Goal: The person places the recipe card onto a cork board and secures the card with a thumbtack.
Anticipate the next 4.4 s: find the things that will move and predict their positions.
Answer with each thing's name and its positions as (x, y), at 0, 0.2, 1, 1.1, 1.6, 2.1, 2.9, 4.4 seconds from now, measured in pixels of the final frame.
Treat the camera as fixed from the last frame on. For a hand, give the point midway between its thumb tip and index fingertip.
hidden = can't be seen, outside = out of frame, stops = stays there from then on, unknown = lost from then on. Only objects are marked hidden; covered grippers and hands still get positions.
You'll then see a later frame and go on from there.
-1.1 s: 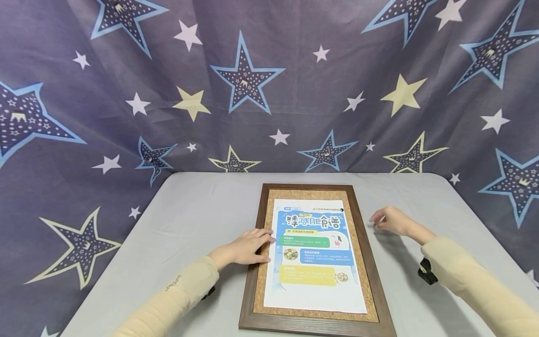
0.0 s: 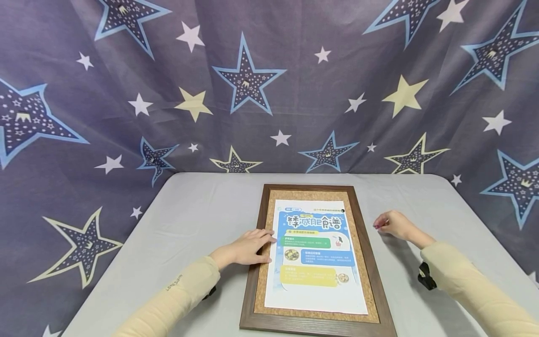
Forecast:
pink thumbtack: (378, 227) (378, 228) (375, 227) (375, 227) (367, 227) (353, 232) (326, 248) (284, 285)
right hand: (370, 228) (369, 229) (368, 226) (367, 226) (362, 225) (346, 230) (320, 247) (280, 282)

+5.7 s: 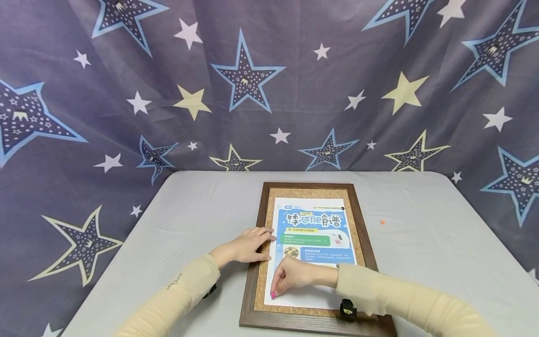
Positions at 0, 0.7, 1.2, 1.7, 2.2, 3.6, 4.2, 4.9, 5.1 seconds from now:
right hand: (269, 292) (268, 295) (268, 295) (268, 295) (268, 295) (270, 285) (283, 270) (304, 246) (312, 240)

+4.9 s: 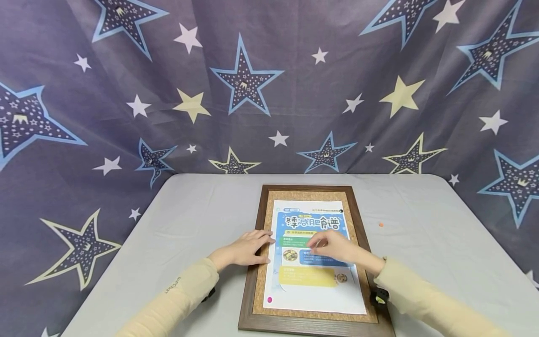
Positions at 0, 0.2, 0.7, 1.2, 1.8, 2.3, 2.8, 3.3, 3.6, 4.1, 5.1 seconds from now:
orange thumbtack: (381, 225) (381, 225) (381, 225) hidden hidden hidden (381, 225) (381, 225) (381, 225) (379, 227) (369, 234)
right hand: (303, 249) (311, 243) (332, 229) (346, 223) (362, 221) (369, 223) (373, 224) (373, 224) (373, 225) (372, 227) (364, 232)

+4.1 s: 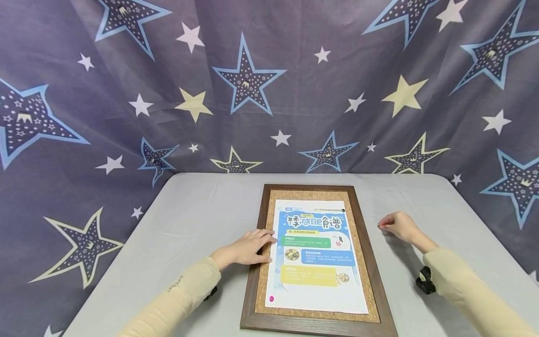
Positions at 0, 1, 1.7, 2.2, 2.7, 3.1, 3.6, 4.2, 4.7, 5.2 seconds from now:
orange thumbtack: (381, 227) (372, 234) (364, 247) (360, 263) (358, 276) (359, 285) (360, 296) (361, 302) stops
right hand: (374, 226) (366, 231) (357, 245) (353, 262) (353, 274) (353, 283) (353, 292) (355, 299) stops

